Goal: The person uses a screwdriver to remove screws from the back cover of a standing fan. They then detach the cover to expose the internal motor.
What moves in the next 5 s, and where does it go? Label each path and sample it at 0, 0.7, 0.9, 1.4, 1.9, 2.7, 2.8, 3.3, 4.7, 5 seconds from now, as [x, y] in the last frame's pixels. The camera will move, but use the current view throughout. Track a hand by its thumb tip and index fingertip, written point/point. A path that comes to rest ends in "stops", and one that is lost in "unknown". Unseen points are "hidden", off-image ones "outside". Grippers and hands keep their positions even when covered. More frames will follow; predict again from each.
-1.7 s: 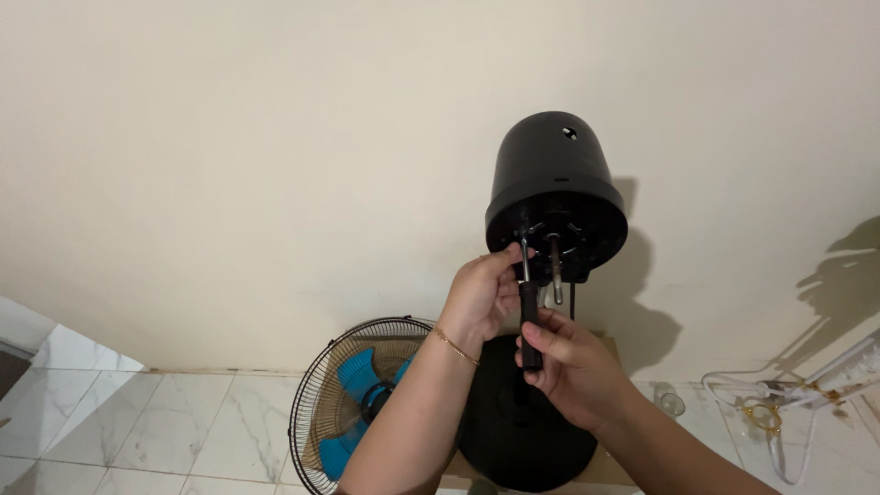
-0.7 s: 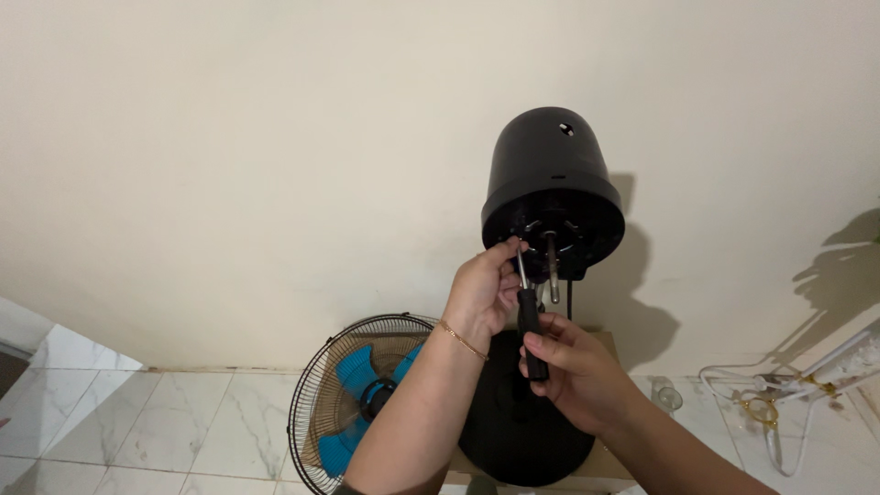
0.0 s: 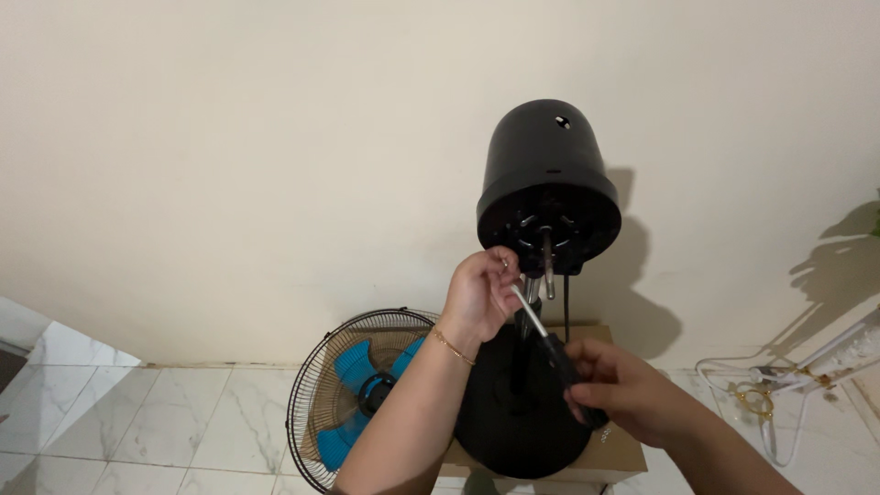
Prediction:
black-handled screwdriver: [554, 351] [627, 323] [612, 294] [614, 280] [630, 270] [647, 279] [652, 278] [648, 271] [631, 269] [628, 271]
black standing fan with motor housing: [547, 186] [547, 186] [550, 184] [555, 177] [567, 173] [569, 168] [569, 168] [566, 166] [499, 152] [499, 152]
left hand: [502, 262]/[507, 266] [487, 249]/[477, 248] [504, 248]/[495, 245] [530, 262]/[504, 243] [544, 262]/[512, 252] [552, 262]/[527, 246] [555, 262]/[528, 245] [562, 258]/[528, 248] [627, 266]/[631, 291] [625, 272]/[650, 282]
right hand: [575, 389]/[559, 369] [640, 345]/[618, 333] [616, 321]/[621, 301] [613, 305]/[622, 286] [621, 289]/[639, 278] [659, 285]/[628, 292] [653, 288]/[635, 297] [649, 295]/[662, 261] [624, 321]/[644, 300] [621, 330]/[658, 300]

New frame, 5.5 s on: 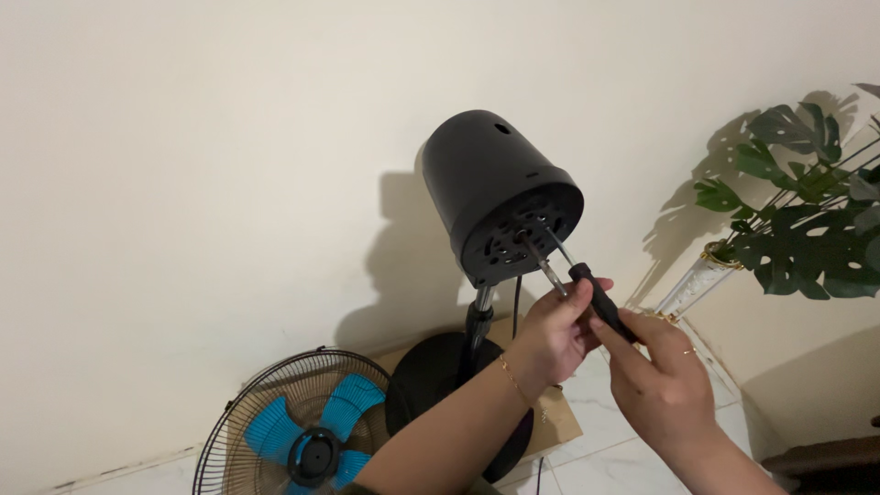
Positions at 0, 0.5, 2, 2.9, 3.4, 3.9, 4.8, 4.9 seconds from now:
left hand: [577, 285]/[599, 289] [580, 279]/[605, 291] [573, 281]/[597, 284] [574, 271]/[610, 276] [575, 268]/[615, 275] [571, 266]/[600, 273] stops
right hand: [615, 343]/[596, 320] [611, 335]/[623, 311] [607, 329]/[633, 299] [614, 325]/[622, 315] [610, 326]/[629, 304] [620, 324]/[641, 290] [606, 326]/[608, 305] [604, 330]/[614, 302]

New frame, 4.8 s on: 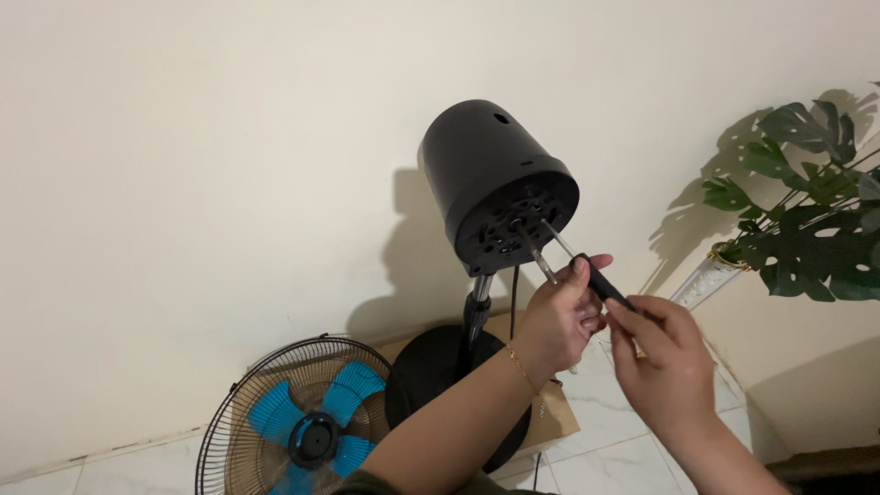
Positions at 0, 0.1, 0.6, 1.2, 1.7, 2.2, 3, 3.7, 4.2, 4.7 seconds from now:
black-handled screwdriver: [586, 268] [586, 267] [589, 271] [590, 279] [593, 277] [589, 276] [614, 289] [561, 314] [546, 294] [572, 293]
black standing fan with motor housing: [498, 184] [498, 184] [498, 184] [498, 184] [498, 184] [498, 184] [498, 184] [498, 184] [502, 188] [532, 189]
small silver screw: [542, 220] [542, 220] [542, 220] [542, 220] [547, 228] [546, 228] [553, 279] hidden hidden hidden
left hand: [577, 259]/[608, 263] [577, 262]/[607, 264] [560, 279]/[591, 261] [538, 246]/[564, 239] [538, 241]/[564, 237] [535, 242]/[559, 238] [548, 260]/[553, 259] [483, 311]/[486, 313] [472, 273]/[446, 266] [501, 276]/[474, 259]
right hand: [612, 322]/[615, 301] [610, 326]/[622, 298] [625, 314]/[625, 296] [628, 323]/[628, 307] [635, 322]/[633, 303] [630, 320]/[628, 304] [661, 331]/[657, 314] [586, 348]/[578, 354] [567, 321]/[562, 311] [593, 322]/[592, 311]

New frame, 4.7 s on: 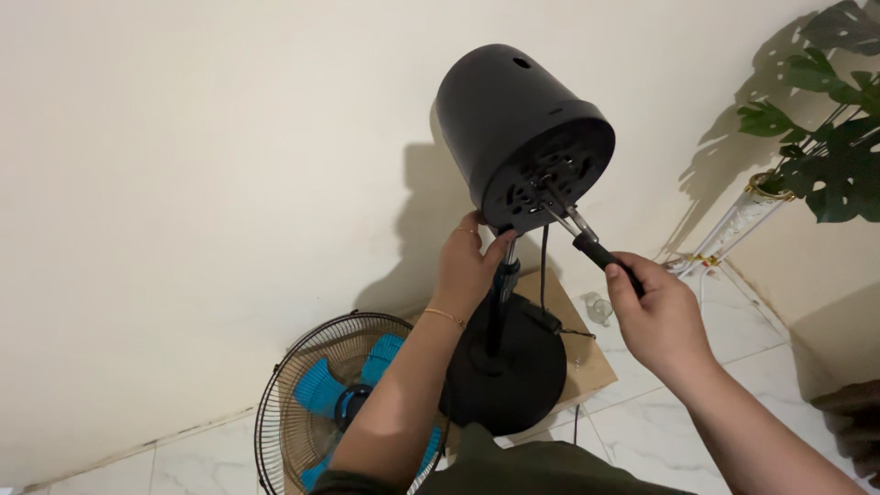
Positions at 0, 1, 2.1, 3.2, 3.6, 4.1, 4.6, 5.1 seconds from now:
black-handled screwdriver: [587, 245] [596, 253] [606, 248] [603, 252] [607, 253] [600, 255] [599, 244] [593, 243]
black standing fan with motor housing: [524, 138] [541, 145] [550, 141] [549, 140] [538, 145] [491, 148] stops
left hand: [513, 234]/[485, 220] [529, 239]/[502, 224] [531, 239]/[505, 224] [536, 235]/[519, 218] [539, 241]/[510, 221] [601, 245]/[606, 263] [587, 234]/[610, 245] [581, 234]/[611, 246]
right hand: [610, 272]/[610, 262] [613, 277]/[616, 274] [633, 271]/[631, 272] [615, 271]/[601, 273] [609, 275]/[618, 256] [603, 280]/[606, 257] [612, 291]/[625, 265] [618, 289]/[631, 271]

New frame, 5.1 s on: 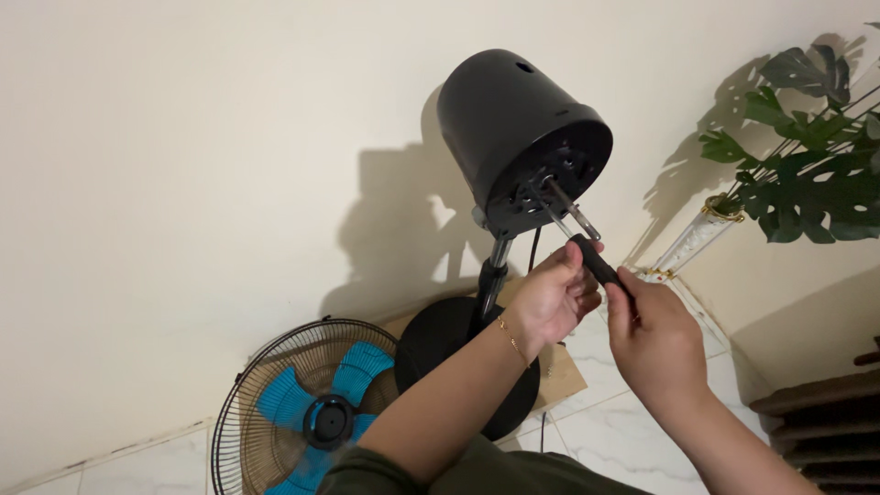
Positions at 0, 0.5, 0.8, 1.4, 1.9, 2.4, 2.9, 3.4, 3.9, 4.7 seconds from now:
black-handled screwdriver: [583, 247] [583, 250] [580, 255] [573, 257] [574, 273] [585, 273] [584, 271] [583, 269] [571, 260] [577, 262]
left hand: [571, 239]/[598, 250] [566, 242]/[590, 258] [569, 234]/[599, 257] [565, 241]/[588, 258] [572, 248]/[580, 264] [595, 252]/[594, 271] [595, 250]/[594, 272] [591, 250]/[596, 264] [512, 238]/[477, 233] [574, 258]/[585, 276]
right hand: [609, 290]/[620, 273] [600, 303]/[630, 265] [599, 300]/[604, 278] [592, 302]/[598, 280] [586, 306]/[594, 277] [596, 306]/[599, 279] [596, 302]/[600, 276] [596, 301]/[598, 275] [585, 302]/[592, 272] [597, 313]/[575, 291]

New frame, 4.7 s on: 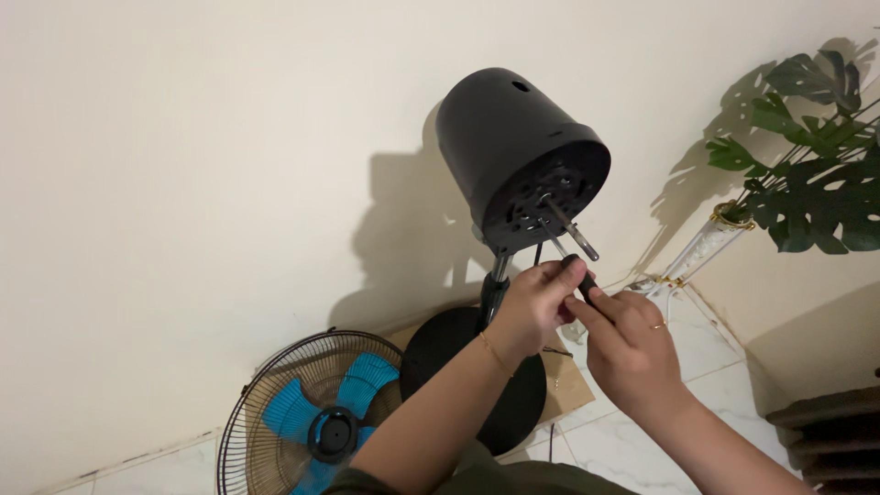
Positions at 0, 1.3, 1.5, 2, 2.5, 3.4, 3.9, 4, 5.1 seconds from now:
left hand: [573, 265]/[585, 282] [567, 249]/[584, 271] [566, 251]/[590, 262] [570, 255]/[592, 268] [575, 259]/[587, 281] [564, 250]/[594, 251] [573, 258]/[592, 270] [575, 258]/[592, 270] [551, 246]/[564, 251]
right hand: [598, 320]/[574, 299] [607, 322]/[591, 295] [602, 311]/[610, 280] [602, 318]/[626, 272] [609, 319]/[599, 294] [605, 312]/[601, 290] [600, 320]/[597, 293] [608, 305]/[609, 276] [605, 298]/[605, 268]

